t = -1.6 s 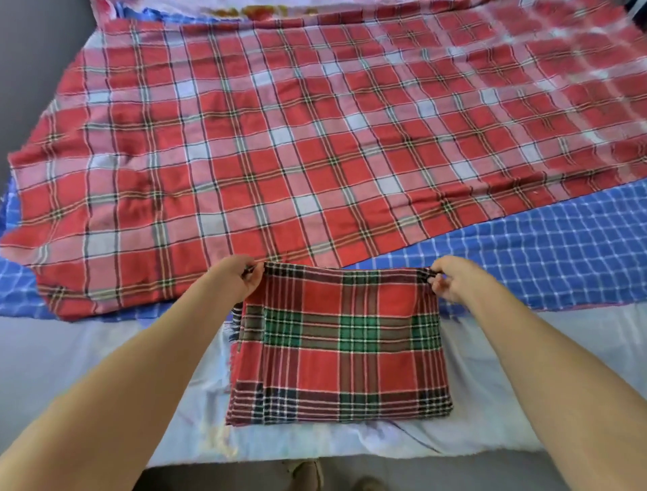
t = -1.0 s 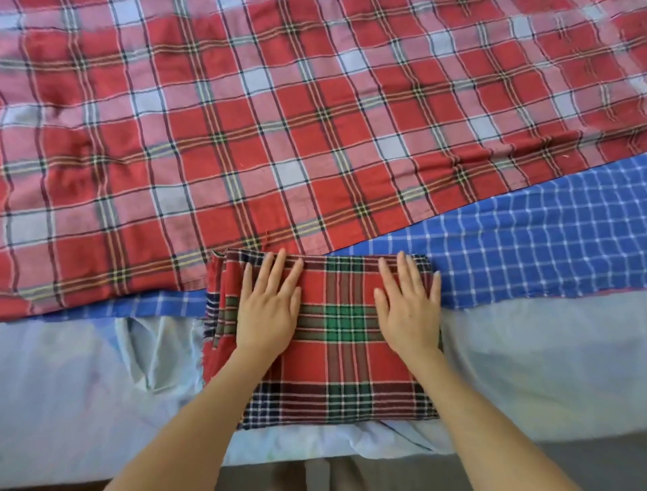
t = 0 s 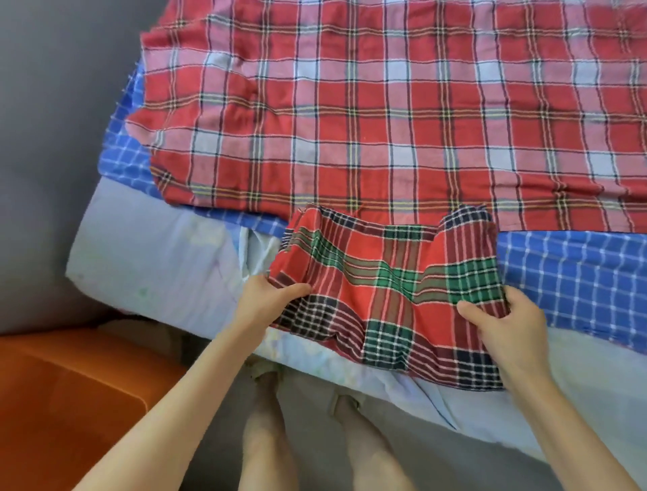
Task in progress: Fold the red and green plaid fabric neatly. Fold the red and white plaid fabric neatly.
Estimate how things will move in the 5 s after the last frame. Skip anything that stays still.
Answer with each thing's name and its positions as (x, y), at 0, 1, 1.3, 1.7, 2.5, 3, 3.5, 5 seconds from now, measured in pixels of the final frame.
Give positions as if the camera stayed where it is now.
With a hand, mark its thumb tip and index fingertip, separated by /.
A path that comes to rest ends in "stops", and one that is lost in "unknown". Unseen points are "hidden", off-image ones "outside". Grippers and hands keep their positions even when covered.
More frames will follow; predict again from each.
red and green plaid fabric: (389, 299) (136, 258) (144, 249) (144, 249) (144, 249) hidden hidden hidden
red and white plaid fabric: (404, 106) (404, 106) (303, 59) (297, 31) outside hidden outside outside
left hand: (311, 288)/(301, 286) (98, 165)/(104, 169) (152, 122)/(144, 132) (168, 84)/(152, 88) outside outside outside outside
right hand: (454, 302)/(466, 298) (276, 205)/(300, 181) (299, 209)/(322, 170) (300, 210)/(323, 174) outside unknown

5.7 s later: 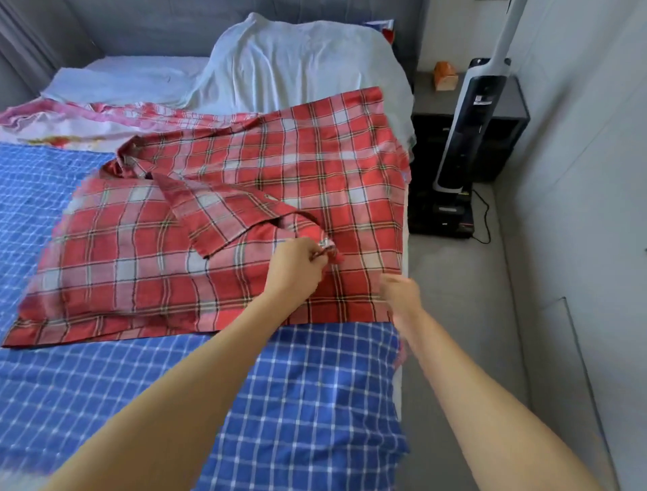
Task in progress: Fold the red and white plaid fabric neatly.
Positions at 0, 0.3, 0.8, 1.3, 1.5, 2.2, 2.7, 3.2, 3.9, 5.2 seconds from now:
red and white plaid fabric: (243, 218) (255, 227) (252, 228) (252, 202) (208, 214) outside outside outside hidden outside
left hand: (323, 255)/(321, 262) (341, 272)/(341, 277) (339, 267)/(336, 272) (278, 216)/(279, 222) (172, 165)/(175, 181) unknown
right hand: (378, 290)/(372, 292) (400, 319)/(397, 330) (412, 292)/(410, 289) (402, 214)/(402, 232) (343, 195)/(347, 224) unknown

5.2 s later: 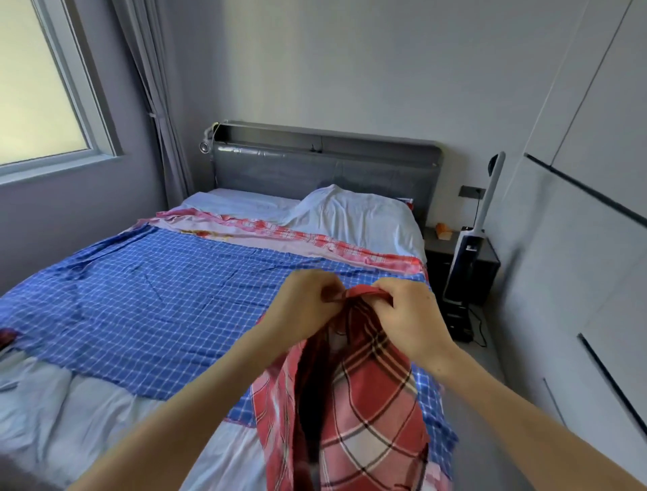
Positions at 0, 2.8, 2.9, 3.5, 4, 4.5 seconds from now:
red and white plaid fabric: (349, 400) hidden (158, 308) (223, 387) (223, 387) (277, 365)

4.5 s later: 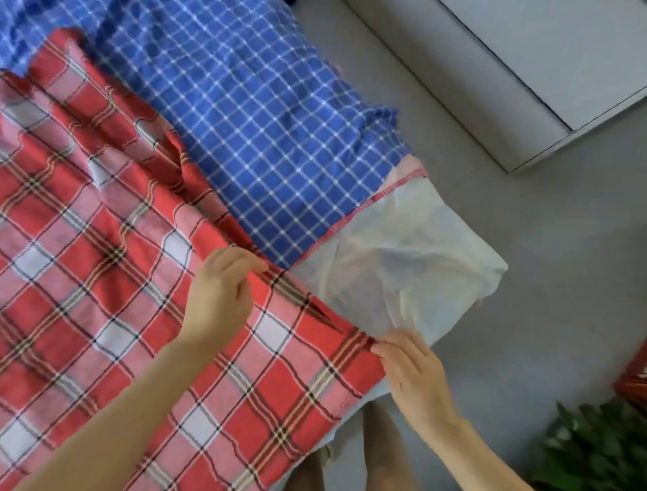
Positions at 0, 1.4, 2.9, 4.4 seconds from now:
red and white plaid fabric: (131, 304) (228, 303) (187, 253) (49, 182)
left hand: (233, 280)/(261, 268) (324, 241)/(331, 237) (247, 194)/(241, 189) (60, 166)/(69, 142)
right hand: (376, 343)/(371, 344) (416, 312)/(419, 308) (368, 269)/(376, 249) (158, 157)/(146, 154)

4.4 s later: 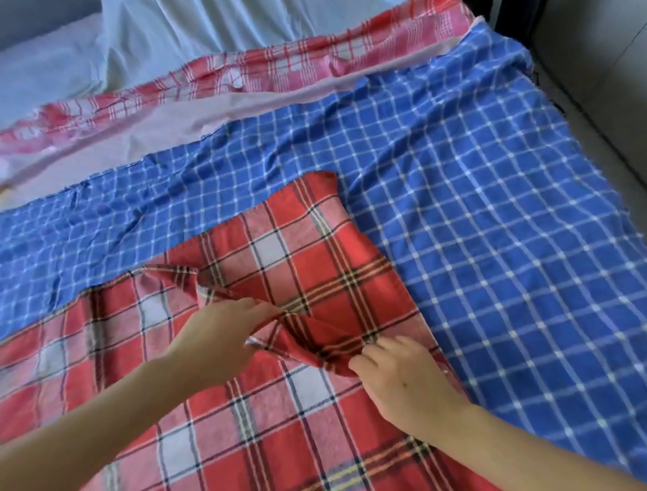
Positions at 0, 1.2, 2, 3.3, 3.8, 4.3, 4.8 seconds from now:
red and white plaid fabric: (238, 390) (296, 299) (314, 295) (275, 372) (244, 476) outside outside
left hand: (256, 355)/(277, 322) (297, 179)/(296, 181) (351, 182)/(341, 179) (291, 120)/(276, 120) (340, 244)/(325, 224) unknown
right hand: (371, 384)/(362, 385) (334, 196)/(339, 200) (343, 184)/(339, 185) (441, 329)/(458, 360) (454, 369)/(464, 363) outside outside

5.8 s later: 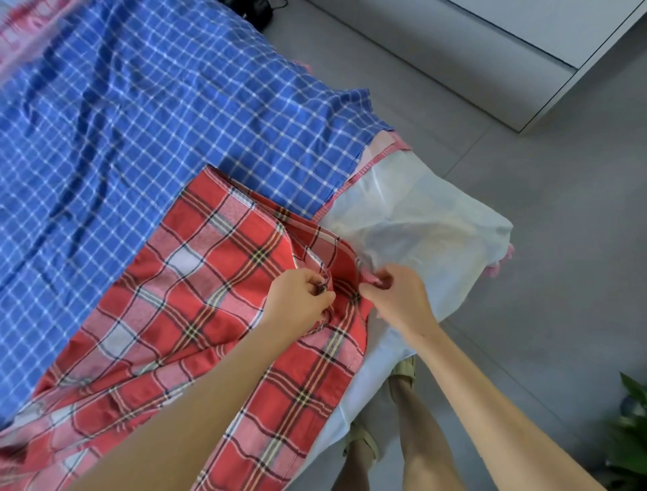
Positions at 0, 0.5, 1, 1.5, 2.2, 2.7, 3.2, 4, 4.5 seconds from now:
red and white plaid fabric: (192, 344) (69, 448) outside hidden hidden hidden hidden hidden hidden
left hand: (330, 291)/(325, 284) (263, 311)/(244, 331) outside unknown
right hand: (366, 285)/(375, 297) (252, 356)/(229, 362) outside/(2, 377) unknown

